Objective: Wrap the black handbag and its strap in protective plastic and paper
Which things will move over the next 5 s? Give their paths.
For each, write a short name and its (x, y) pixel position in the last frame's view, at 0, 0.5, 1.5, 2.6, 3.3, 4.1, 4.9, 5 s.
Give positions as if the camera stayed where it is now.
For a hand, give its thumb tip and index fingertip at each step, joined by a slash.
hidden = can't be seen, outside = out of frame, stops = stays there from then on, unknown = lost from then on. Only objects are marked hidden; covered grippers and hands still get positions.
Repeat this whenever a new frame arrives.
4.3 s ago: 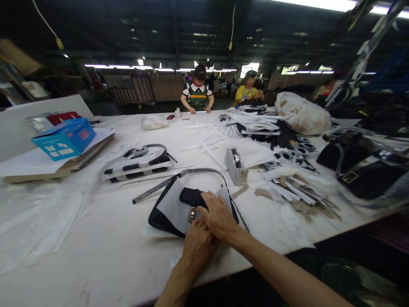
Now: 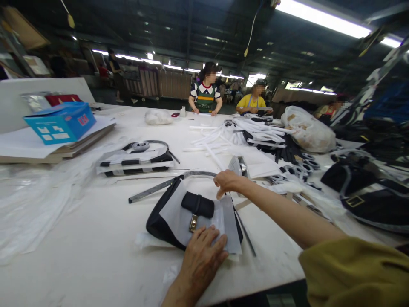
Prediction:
black handbag with gold clasp: (193, 218) (194, 219) (206, 226) (208, 225) (206, 225) (209, 223) (211, 229) (210, 228)
white protective paper sheet: (182, 217) (183, 217) (191, 210) (199, 228) (200, 225) (212, 228) (214, 233) (212, 232)
clear plastic wrapping strip: (220, 217) (220, 217) (234, 218) stops
left hand: (225, 249)/(227, 238) (224, 250)/(227, 236) (158, 253)/(163, 237) (169, 244)/(166, 237) (160, 239)/(164, 220) (182, 220)/(187, 203) (167, 267)/(179, 242) (169, 267)/(179, 242)
right hand: (219, 199)/(218, 188) (216, 195)/(215, 188) (200, 250)/(194, 224) (185, 241)/(174, 226) (188, 244)/(168, 238) (183, 241)/(172, 232) (182, 253)/(175, 246) (180, 256)/(174, 246)

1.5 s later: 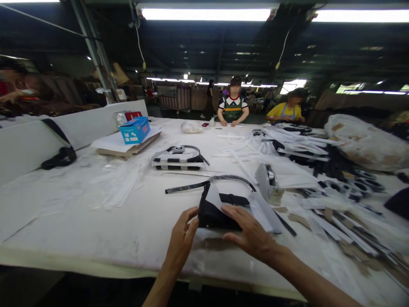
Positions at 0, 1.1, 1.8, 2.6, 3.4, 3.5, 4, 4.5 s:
white protective paper sheet: (220, 198) (226, 216) (227, 213) (237, 219) (239, 221) (238, 220) (232, 219) (233, 219)
left hand: (196, 220)/(199, 212) (202, 223)/(199, 216) (195, 216)/(198, 204) (212, 208)/(216, 195) (201, 237)/(210, 222) (202, 238)/(210, 222) (104, 196)/(98, 194) (109, 199)/(107, 207)
right hand: (227, 229)/(223, 208) (214, 223)/(206, 209) (217, 226)/(201, 217) (213, 223)/(204, 215) (212, 230)/(206, 224) stops

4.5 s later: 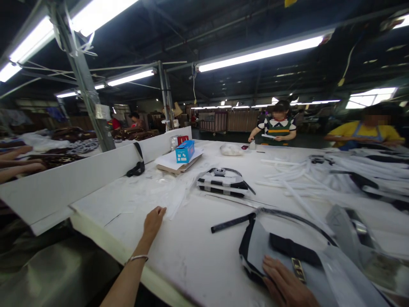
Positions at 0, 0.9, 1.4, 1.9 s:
clear plastic wrapping strip: (173, 201) (228, 269) (257, 257) (258, 263)
left hand: (166, 208)/(164, 215) (269, 281)/(276, 270) (268, 280)/(279, 270) (272, 285)/(279, 277)
right hand: (267, 282)/(262, 268) (284, 278)/(268, 250) (285, 263)/(272, 249) (291, 292)/(279, 283)

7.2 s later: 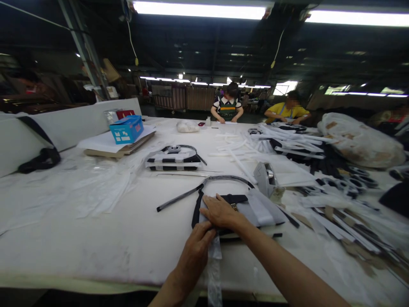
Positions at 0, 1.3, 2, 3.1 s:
clear plastic wrapping strip: (214, 243) (215, 248) (215, 247) (212, 218)
left hand: (210, 237)/(218, 232) (207, 237)/(218, 238) (211, 236)/(215, 238) (206, 225)/(208, 216)
right hand: (203, 211)/(200, 205) outside outside (213, 208)/(213, 210)

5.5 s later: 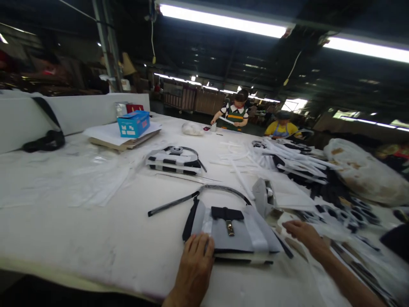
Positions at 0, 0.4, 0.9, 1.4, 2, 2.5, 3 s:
left hand: (207, 250)/(215, 237) (206, 249)/(214, 237) (206, 249)/(213, 236) (206, 250)/(214, 236) (215, 219)/(210, 204) (209, 223)/(207, 206) (207, 213)/(206, 202)
right hand: (282, 216)/(287, 224) (211, 224)/(210, 224) (206, 219)/(204, 208) (205, 210)/(204, 197) (235, 220)/(238, 205) (240, 229)/(242, 209) (240, 218)/(241, 202)

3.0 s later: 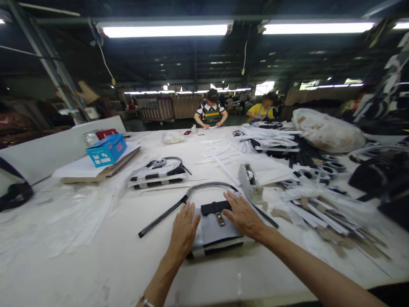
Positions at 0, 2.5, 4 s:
black handbag with gold clasp: (217, 223) (190, 212) (190, 212)
right hand: (224, 210)/(224, 195) outside unknown

